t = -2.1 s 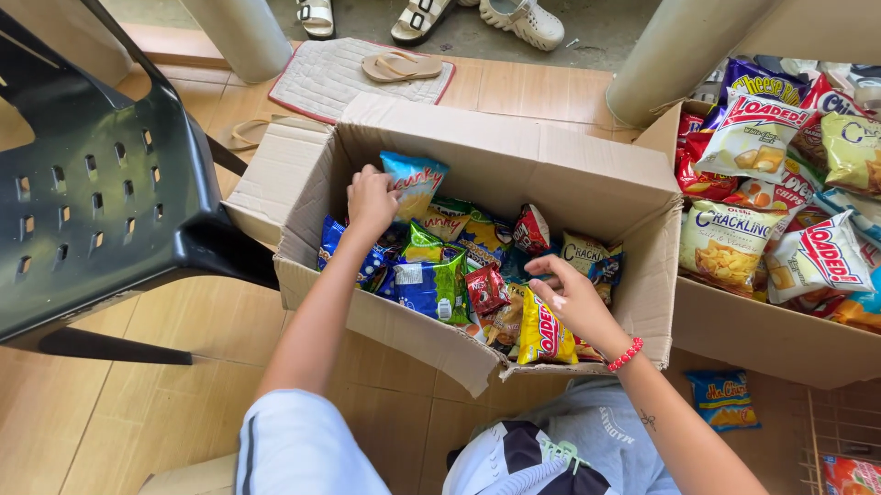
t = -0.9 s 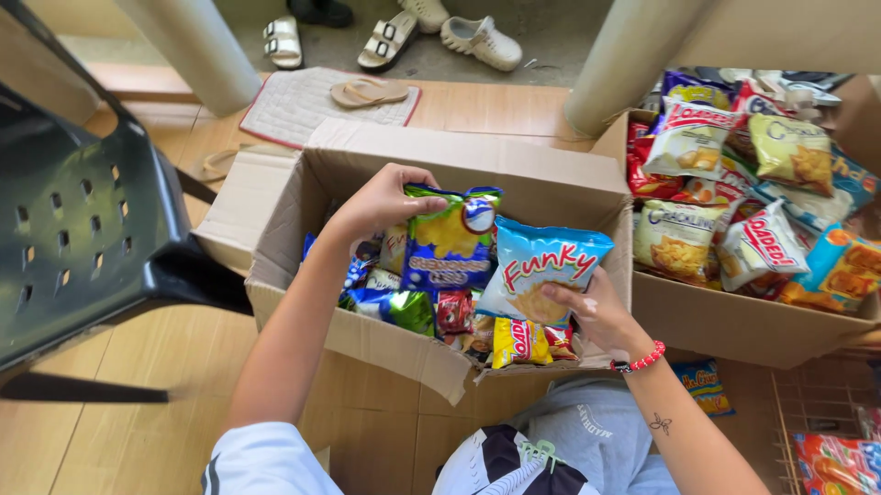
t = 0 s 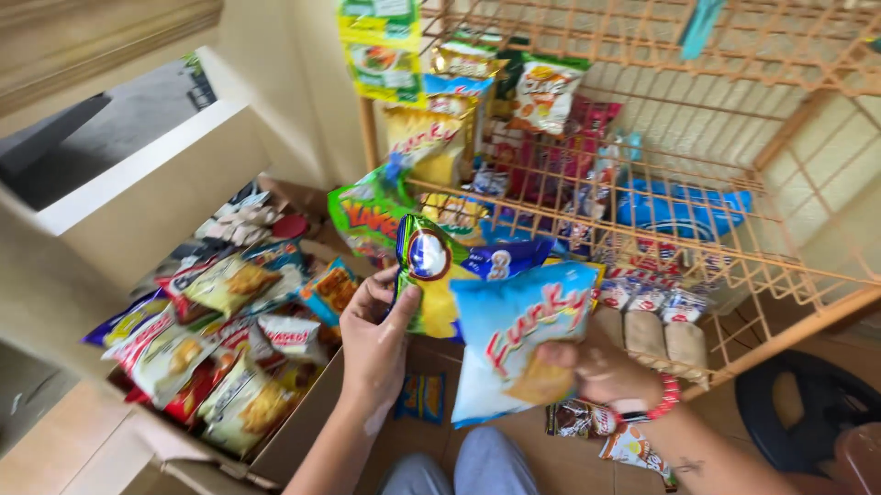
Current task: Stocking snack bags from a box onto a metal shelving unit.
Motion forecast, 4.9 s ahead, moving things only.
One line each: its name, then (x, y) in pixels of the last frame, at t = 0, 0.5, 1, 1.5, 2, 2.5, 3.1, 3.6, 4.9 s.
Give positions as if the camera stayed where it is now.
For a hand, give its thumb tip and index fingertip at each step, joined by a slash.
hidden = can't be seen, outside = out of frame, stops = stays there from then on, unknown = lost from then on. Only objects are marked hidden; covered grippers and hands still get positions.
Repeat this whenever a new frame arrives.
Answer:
light blue Funky snack bag: (520, 341) (642, 153) (552, 95) (518, 84) (533, 42) stops
blue and green Fish Crackers bag: (447, 275) (537, 168) (505, 138) (504, 126) (534, 95) (515, 115) (519, 105) (521, 105) hidden
left hand: (403, 288)/(385, 292) (517, 160)/(504, 161) (484, 135)/(473, 138) (478, 136)/(469, 137) (510, 147)/(504, 106) (518, 184)/(513, 145) (512, 198)/(502, 178) (518, 174)/(514, 173) outside
right hand: (546, 357)/(520, 317) (663, 145)/(624, 158) (563, 119)/(563, 111) (531, 109)/(551, 105) (530, 122)/(550, 109) (528, 126)/(562, 90) (545, 144)/(500, 108) (533, 175)/(513, 123) outside

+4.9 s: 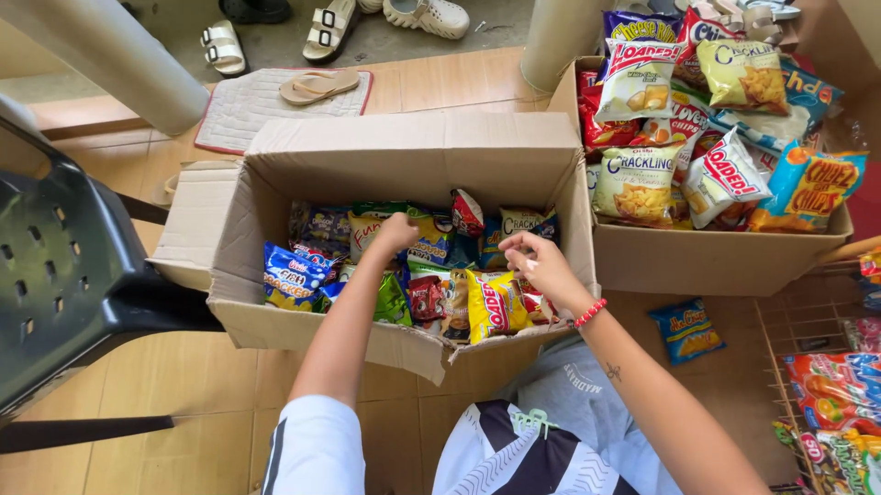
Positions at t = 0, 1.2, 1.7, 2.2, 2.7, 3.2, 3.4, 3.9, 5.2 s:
blue and green Fish Crackers bag: (429, 238) (523, 249) (588, 253) outside outside outside outside outside hidden
white Clover Chips bag: (458, 296) (447, 301) (470, 236) outside outside outside outside outside outside
left hand: (418, 231)/(419, 227) (430, 285)/(418, 270) (453, 201)/(456, 199) outside outside outside outside outside outside
right hand: (506, 253)/(501, 250) (516, 254)/(515, 240) (592, 305)/(590, 243) outside outside outside outside outside outside

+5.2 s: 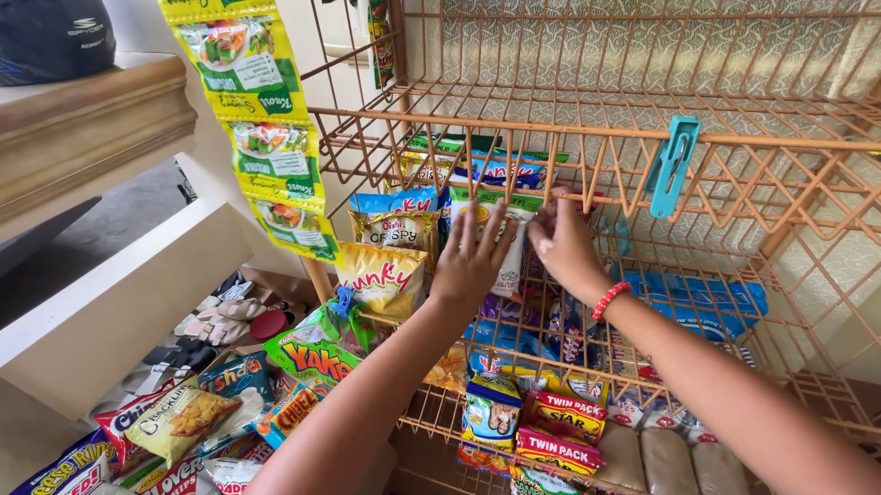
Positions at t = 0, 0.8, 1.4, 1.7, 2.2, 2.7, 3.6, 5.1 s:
white Clover Chips bag: (501, 245) (491, 244) (498, 234) (495, 226) (450, 207) stops
left hand: (488, 255)/(513, 215) (483, 269)/(510, 217) (500, 284)/(521, 234) (519, 289)/(522, 227) (388, 447)/(393, 386) outside outside outside
right hand: (534, 228)/(544, 206) (527, 284)/(521, 271) (508, 294)/(528, 289) (507, 292)/(528, 289) (437, 362)/(450, 335) outside outside outside

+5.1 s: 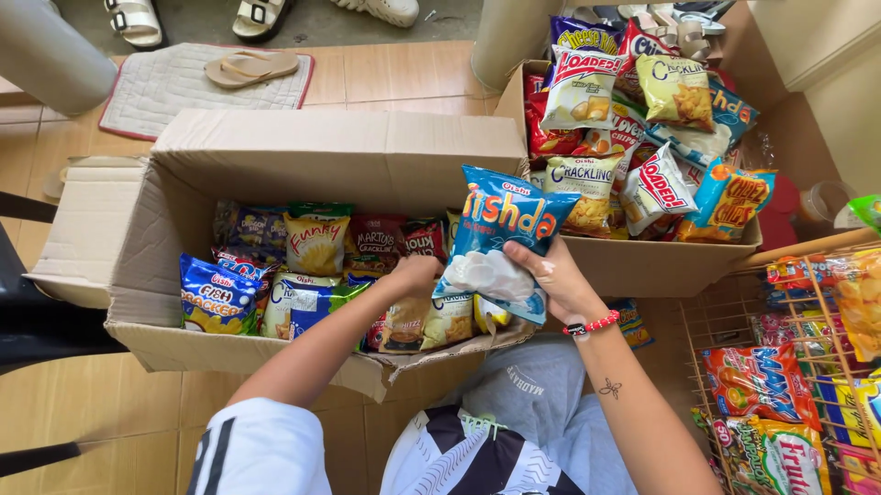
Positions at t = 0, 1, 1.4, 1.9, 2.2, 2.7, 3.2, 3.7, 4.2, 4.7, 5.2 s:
teal Oishi Fishda bag: (504, 245) outside outside outside outside stops
cream Oishi Cracklings bag: (447, 319) outside outside outside outside outside outside outside outside stops
cream Oishi Cracklings bag: (476, 242) (476, 242) (476, 242) (476, 242) (476, 242) (476, 242) (476, 242) (476, 242) (476, 242) (476, 242) (490, 225)
left hand: (440, 284)/(438, 275) outside outside outside outside outside outside outside outside (571, 190)/(600, 187) (495, 224)/(487, 217)
right hand: (509, 248)/(514, 222) outside outside outside outside outside outside outside outside (689, 254)/(668, 255) (524, 225)/(517, 207)

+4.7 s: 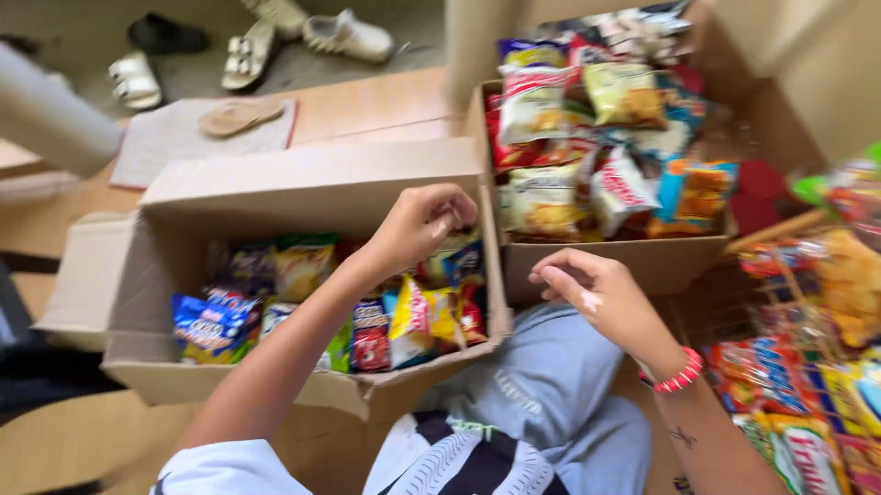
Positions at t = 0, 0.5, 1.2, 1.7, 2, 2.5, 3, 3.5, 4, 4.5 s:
cream Oishi Cracklings bag: (452, 254) (447, 239) (421, 233) (452, 233) (456, 239) (466, 248) (482, 255) (684, 315) outside outside
light blue Funky snack bag: (410, 346) (410, 346) (410, 346) (410, 346) (410, 346) (418, 336) (408, 276) (623, 226) outside outside
yellow Loaded snack bag: (424, 313) (424, 313) (424, 313) (429, 287) (419, 284) (379, 214) stops
left hand: (447, 222)/(472, 216) (446, 247)/(441, 241) (405, 244)/(412, 234) (438, 278)/(433, 272) (430, 282)/(425, 280) (411, 309)/(425, 285) (400, 250)/(408, 241) (627, 164)/(638, 140) outside outside
right hand: (550, 271)/(539, 273) (442, 252)/(434, 235) (422, 264)/(450, 215) (440, 239)/(467, 224) (445, 246)/(470, 235) (455, 253)/(480, 237) (484, 261)/(504, 240) (717, 347)/(753, 309) outside outside

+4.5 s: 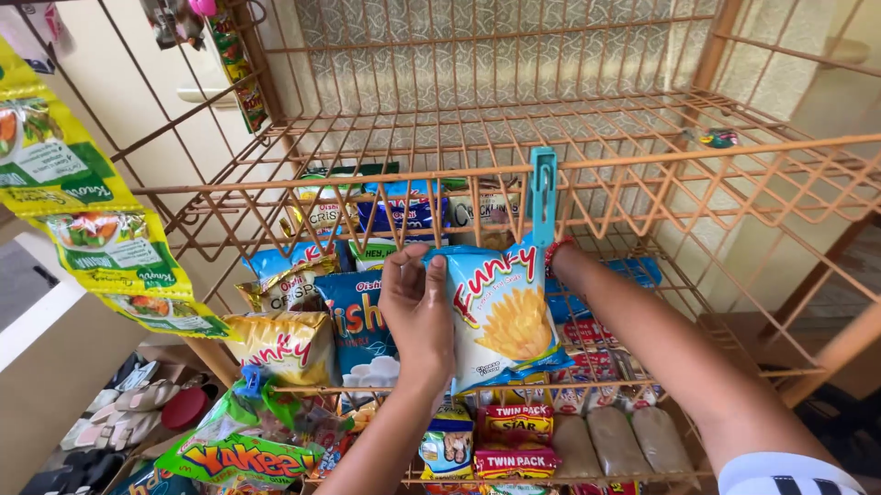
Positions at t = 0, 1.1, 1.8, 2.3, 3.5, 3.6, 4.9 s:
light blue Funky snack bag: (501, 313) (501, 219) (498, 231) (500, 253) hidden hidden hidden
left hand: (438, 261)/(427, 254) (519, 296)/(511, 253) (515, 310)/(497, 260) (515, 316)/(504, 296) outside outside outside
right hand: (513, 228)/(505, 219) (519, 238)/(515, 235) (508, 258)/(512, 262) (516, 266)/(527, 247) outside outside outside

